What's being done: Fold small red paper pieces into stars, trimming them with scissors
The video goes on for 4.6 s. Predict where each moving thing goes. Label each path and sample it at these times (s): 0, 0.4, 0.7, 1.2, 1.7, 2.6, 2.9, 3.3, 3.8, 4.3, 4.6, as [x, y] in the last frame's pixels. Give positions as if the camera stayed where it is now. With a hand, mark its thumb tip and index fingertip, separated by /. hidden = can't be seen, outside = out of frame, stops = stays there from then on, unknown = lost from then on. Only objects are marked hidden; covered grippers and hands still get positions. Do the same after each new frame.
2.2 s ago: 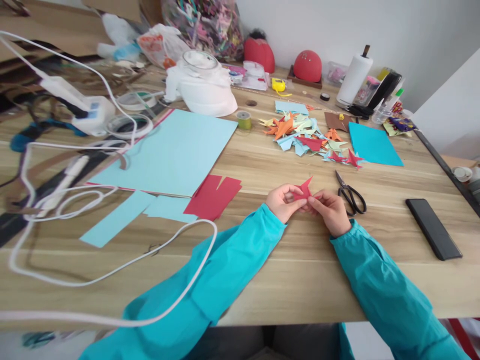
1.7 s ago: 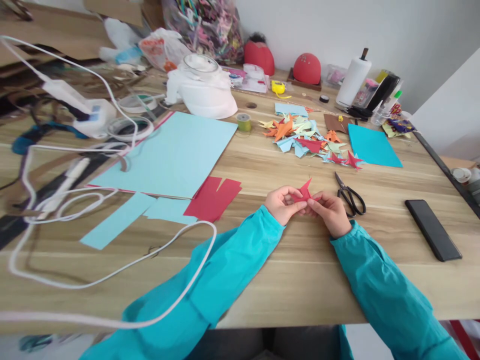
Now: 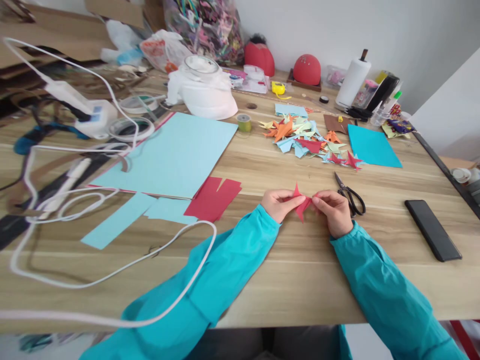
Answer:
left hand: [307, 199]/[307, 197] [307, 197]/[305, 191] [301, 208]/[307, 183] [303, 199]/[306, 191] [307, 204]/[310, 198] [308, 200]/[304, 190] [309, 202]/[304, 190] [307, 199]/[304, 192] stops
right hand: [313, 200]/[314, 199] [314, 200]/[317, 200] [319, 195]/[322, 190] [320, 195]/[320, 180] [309, 206]/[312, 200] [305, 206]/[308, 204] [308, 202]/[312, 200] [306, 202]/[309, 201] [303, 207]/[307, 203] [307, 203]/[308, 202] [304, 205]/[306, 207]

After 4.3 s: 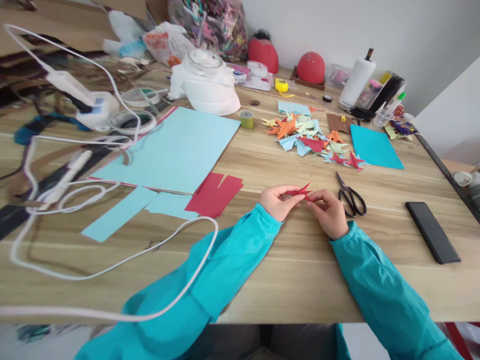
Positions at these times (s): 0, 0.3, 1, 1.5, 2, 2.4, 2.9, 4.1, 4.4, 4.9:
right hand: [308, 202]/[310, 201] [306, 204]/[307, 206] [304, 206]/[305, 208] [305, 206]/[305, 210] [303, 207]/[304, 212] [311, 200]/[307, 205] [310, 202]/[309, 212] [304, 206]/[305, 207] [305, 207]/[303, 212] [307, 206]/[307, 216]

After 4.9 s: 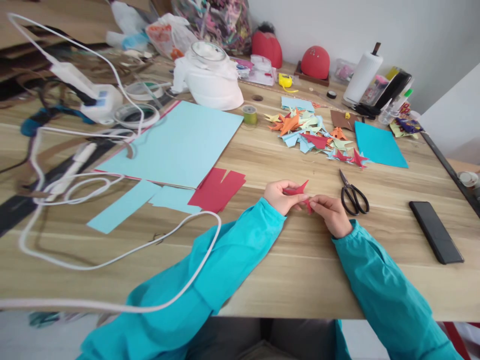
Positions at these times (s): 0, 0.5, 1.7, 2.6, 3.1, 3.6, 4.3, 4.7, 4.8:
small red paper star: [301, 193] [302, 192] [306, 201] [307, 205] [307, 202] [306, 202] [309, 202] stops
left hand: [313, 196]/[304, 190] [313, 193]/[308, 189] [316, 203]/[307, 197] [306, 186]/[307, 198] [317, 199]/[312, 200] [317, 204]/[311, 204] [320, 204]/[314, 203] [316, 195]/[310, 204] [314, 193]/[309, 205]
right hand: [310, 202]/[309, 213] [307, 204]/[309, 206] [317, 200]/[320, 199] [316, 201]/[319, 205] [317, 200]/[320, 205] [316, 202]/[318, 204] [322, 194]/[321, 206] [304, 209]/[305, 219] [305, 209]/[306, 220]

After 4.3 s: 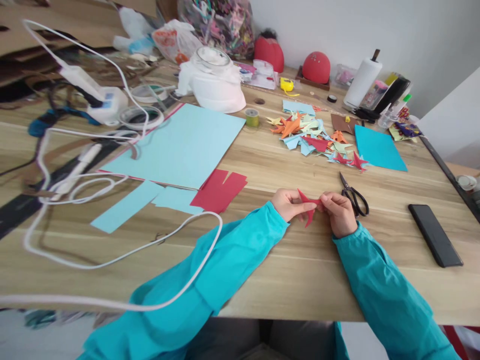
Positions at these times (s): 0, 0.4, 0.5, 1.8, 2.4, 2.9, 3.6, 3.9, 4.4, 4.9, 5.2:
small red paper star: [309, 204] [310, 204] [310, 204] [312, 204] [305, 197] [306, 200] [303, 200] [303, 200] [305, 196] [302, 194] [301, 200]
left hand: [321, 206]/[315, 205] [316, 197]/[310, 206] [315, 195]/[310, 207] [303, 182]/[301, 200] [312, 200]/[308, 194] [314, 205]/[310, 199] [315, 207]/[309, 206] [313, 204]/[309, 204] [311, 198]/[306, 196] [312, 200]/[308, 195] [313, 204]/[313, 199]
right hand: [322, 196]/[321, 208] [305, 211]/[305, 221] [305, 211]/[306, 222] [308, 208]/[313, 221] [308, 207]/[309, 212] [311, 206]/[309, 204] [313, 206]/[310, 209] [315, 204]/[311, 207] [321, 196]/[318, 202] [313, 203]/[312, 204] [310, 206]/[312, 199]

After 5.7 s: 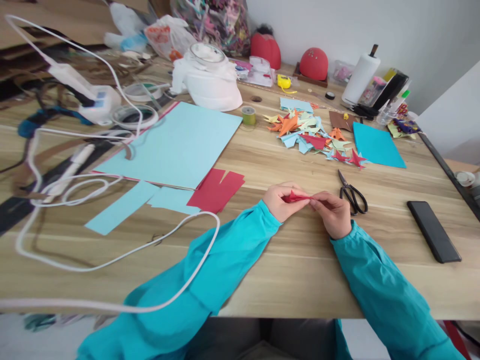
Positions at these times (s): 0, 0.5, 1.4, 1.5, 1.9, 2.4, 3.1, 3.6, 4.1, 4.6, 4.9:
small red paper star: [298, 198] [297, 198] [298, 196] [298, 195] [302, 194] [303, 191] [305, 191] [307, 193] stops
left hand: [311, 201]/[312, 198] [311, 199]/[310, 200] [311, 198]/[311, 200] [311, 196]/[309, 200] [306, 188]/[304, 199] [310, 199]/[302, 180] [309, 197]/[304, 193] [307, 202]/[307, 197] [312, 198]/[309, 196] [314, 202]/[310, 195] [315, 201]/[313, 196]
right hand: [311, 202]/[309, 200] [310, 202]/[309, 200] [313, 200]/[312, 202] [312, 200]/[312, 203] [311, 201]/[313, 197] [316, 197]/[317, 192] [313, 200]/[314, 191] [310, 203]/[309, 199] [310, 203]/[307, 195] [314, 200]/[312, 194] [313, 201]/[313, 194]

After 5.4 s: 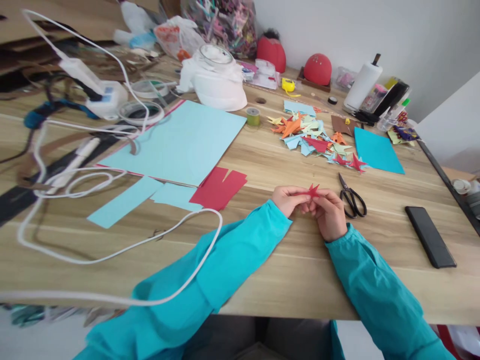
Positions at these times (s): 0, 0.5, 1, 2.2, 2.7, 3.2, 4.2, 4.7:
left hand: [316, 197]/[315, 194] [307, 191]/[311, 187] [312, 193]/[314, 186] [306, 189]/[306, 187] [305, 193]/[305, 189] [309, 195]/[309, 191] [308, 191]/[309, 189] [306, 190]/[310, 189]

